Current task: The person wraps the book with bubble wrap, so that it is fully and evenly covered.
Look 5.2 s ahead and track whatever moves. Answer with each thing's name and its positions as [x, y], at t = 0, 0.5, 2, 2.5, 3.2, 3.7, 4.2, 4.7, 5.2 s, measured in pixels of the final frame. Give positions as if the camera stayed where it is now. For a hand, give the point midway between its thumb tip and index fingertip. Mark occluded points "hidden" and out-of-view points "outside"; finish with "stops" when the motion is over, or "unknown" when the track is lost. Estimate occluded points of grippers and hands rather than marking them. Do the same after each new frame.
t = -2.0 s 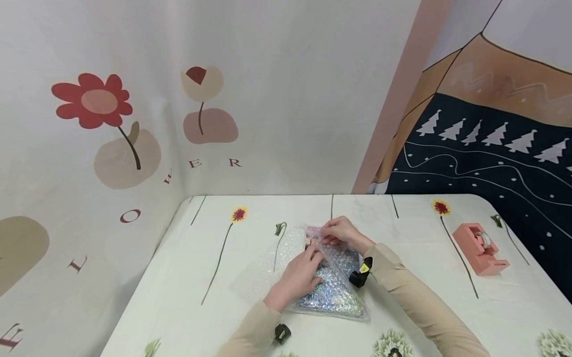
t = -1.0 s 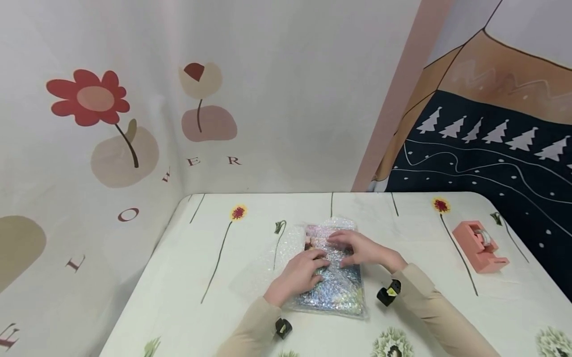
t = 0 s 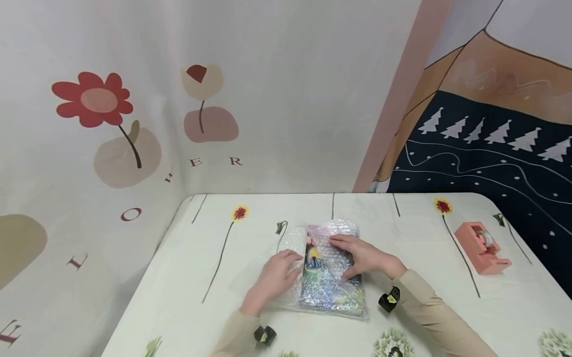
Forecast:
clear bubble wrap sheet: [313, 270] [309, 270] [323, 271] [330, 269] stops
left hand: [293, 265] [233, 269] [304, 259] [345, 282] [356, 296] [359, 305] [361, 313] [341, 290] [327, 264]
right hand: [328, 261] [328, 261] [328, 261] [327, 257] [325, 247] [325, 252] stops

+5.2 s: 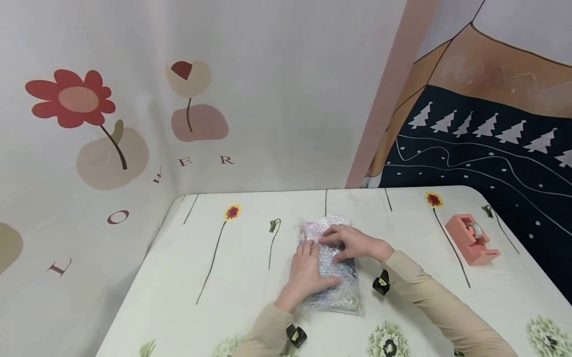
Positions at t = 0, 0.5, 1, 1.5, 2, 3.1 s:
right hand: [318, 252] [321, 247] [355, 233] [419, 226] [492, 234] unknown

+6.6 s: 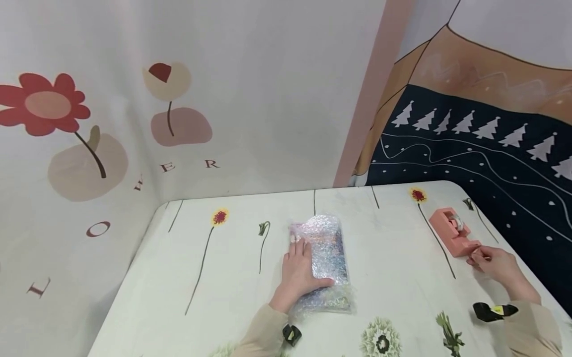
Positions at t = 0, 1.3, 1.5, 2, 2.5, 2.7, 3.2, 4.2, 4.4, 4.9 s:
piece of clear tape: [471, 252] [415, 241] [405, 235] [381, 230] [347, 231] [335, 236] [323, 245] [321, 252] stops
right hand: [469, 259] [411, 236] [400, 232] [374, 227] [340, 232] [328, 238] [315, 248] [315, 256] [317, 258] [318, 260]

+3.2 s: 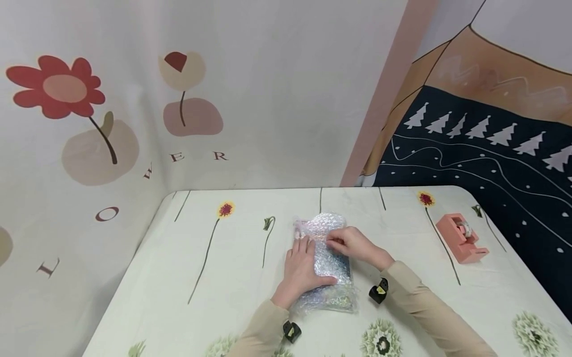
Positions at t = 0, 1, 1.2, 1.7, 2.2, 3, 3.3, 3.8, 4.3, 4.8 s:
piece of clear tape: [328, 243] [326, 250] [326, 252] [327, 254] stops
right hand: [320, 246] [320, 254] [321, 256] [322, 258] [322, 260] [331, 264] [323, 261] [322, 259] [328, 258] [335, 259]

